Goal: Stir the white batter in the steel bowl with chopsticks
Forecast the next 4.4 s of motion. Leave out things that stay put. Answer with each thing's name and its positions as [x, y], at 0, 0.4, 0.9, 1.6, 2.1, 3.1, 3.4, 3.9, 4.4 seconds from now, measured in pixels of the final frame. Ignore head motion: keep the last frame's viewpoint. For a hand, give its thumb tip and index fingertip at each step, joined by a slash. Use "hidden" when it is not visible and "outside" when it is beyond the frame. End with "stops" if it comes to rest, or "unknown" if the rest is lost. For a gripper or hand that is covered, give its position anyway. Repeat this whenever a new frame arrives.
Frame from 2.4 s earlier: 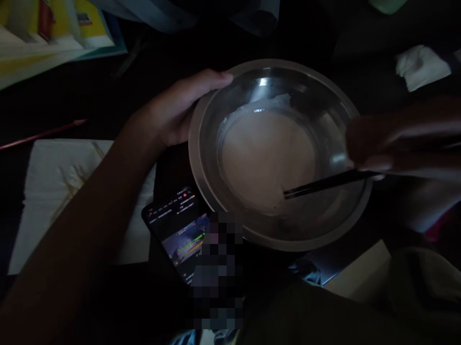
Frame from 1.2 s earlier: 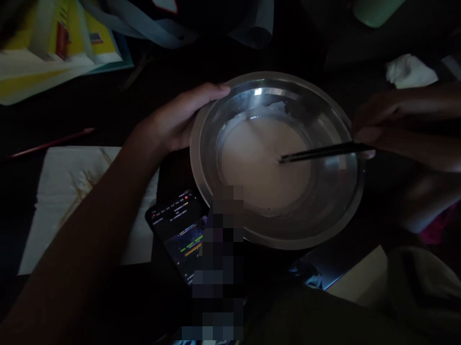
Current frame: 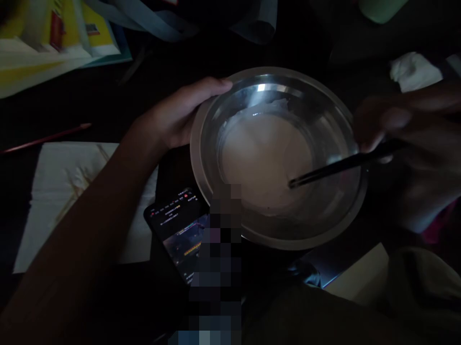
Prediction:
pair of black chopsticks: [364, 158] [340, 129] [337, 144] [347, 131] [348, 137] [344, 128] [338, 157] [347, 166] [356, 163]
right hand: [379, 116]/[362, 148] [344, 113]/[352, 133] [322, 148]/[328, 145] [356, 123]/[352, 125] [350, 141]/[346, 137] [340, 133]/[335, 132] [329, 163]/[325, 161] [338, 171]/[329, 168] [347, 165]/[342, 164]

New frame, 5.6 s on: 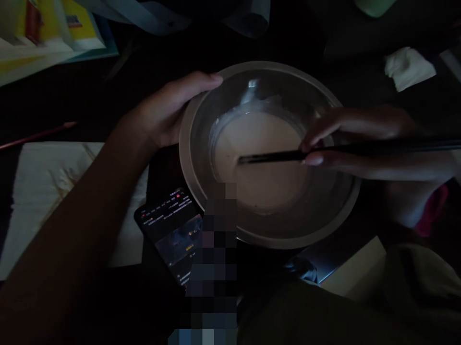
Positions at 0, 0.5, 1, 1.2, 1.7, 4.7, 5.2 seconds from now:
pair of black chopsticks: [331, 151] [332, 157] [330, 163] [335, 127] [331, 127] [342, 153] [346, 144]
right hand: [315, 158]/[310, 152] [314, 171]/[305, 165] [318, 175]/[314, 169] [344, 119]/[340, 129] [331, 128]/[330, 134] [324, 149]/[327, 153] [341, 125]/[339, 140]

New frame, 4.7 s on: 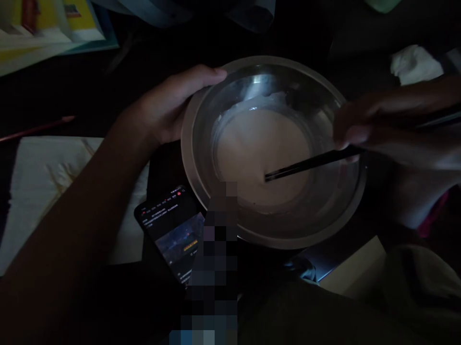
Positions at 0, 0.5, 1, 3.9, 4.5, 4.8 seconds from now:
pair of black chopsticks: [349, 152] [353, 143] [358, 138] [365, 146] [357, 151] [334, 126]
right hand: [330, 148]/[333, 151] [349, 123]/[346, 139] [358, 118]/[350, 132] [353, 126]/[350, 149] [352, 124]/[358, 149] [330, 119]/[335, 129]

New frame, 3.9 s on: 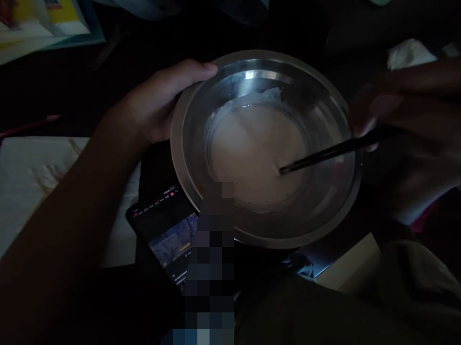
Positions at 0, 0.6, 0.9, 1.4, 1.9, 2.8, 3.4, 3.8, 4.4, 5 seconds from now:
pair of black chopsticks: [360, 143] [351, 149] [328, 123] [327, 138] [329, 148] [331, 149] [334, 150] [331, 136] [342, 146] [340, 121]
right hand: [347, 123]/[345, 147] [346, 120]/[352, 146] [324, 116]/[329, 126] [305, 145]/[307, 145] [310, 152]/[315, 154] unknown

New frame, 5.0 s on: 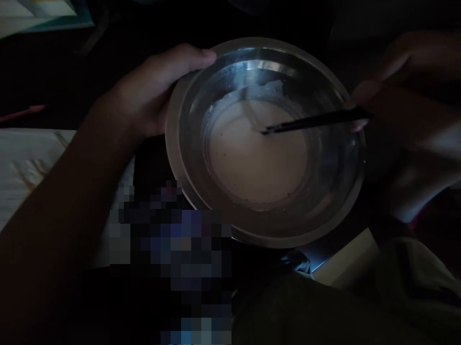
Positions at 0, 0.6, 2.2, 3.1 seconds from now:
pair of black chopsticks: [346, 115] [346, 153] [368, 148] [369, 152]
left hand: [204, 59]/[223, 80] [203, 59]/[225, 82] [213, 64]/[218, 82] [212, 63]/[224, 79]
right hand: [352, 103]/[358, 122] [344, 141]/[350, 153] [334, 150]/[334, 156] [343, 142]/[352, 160]

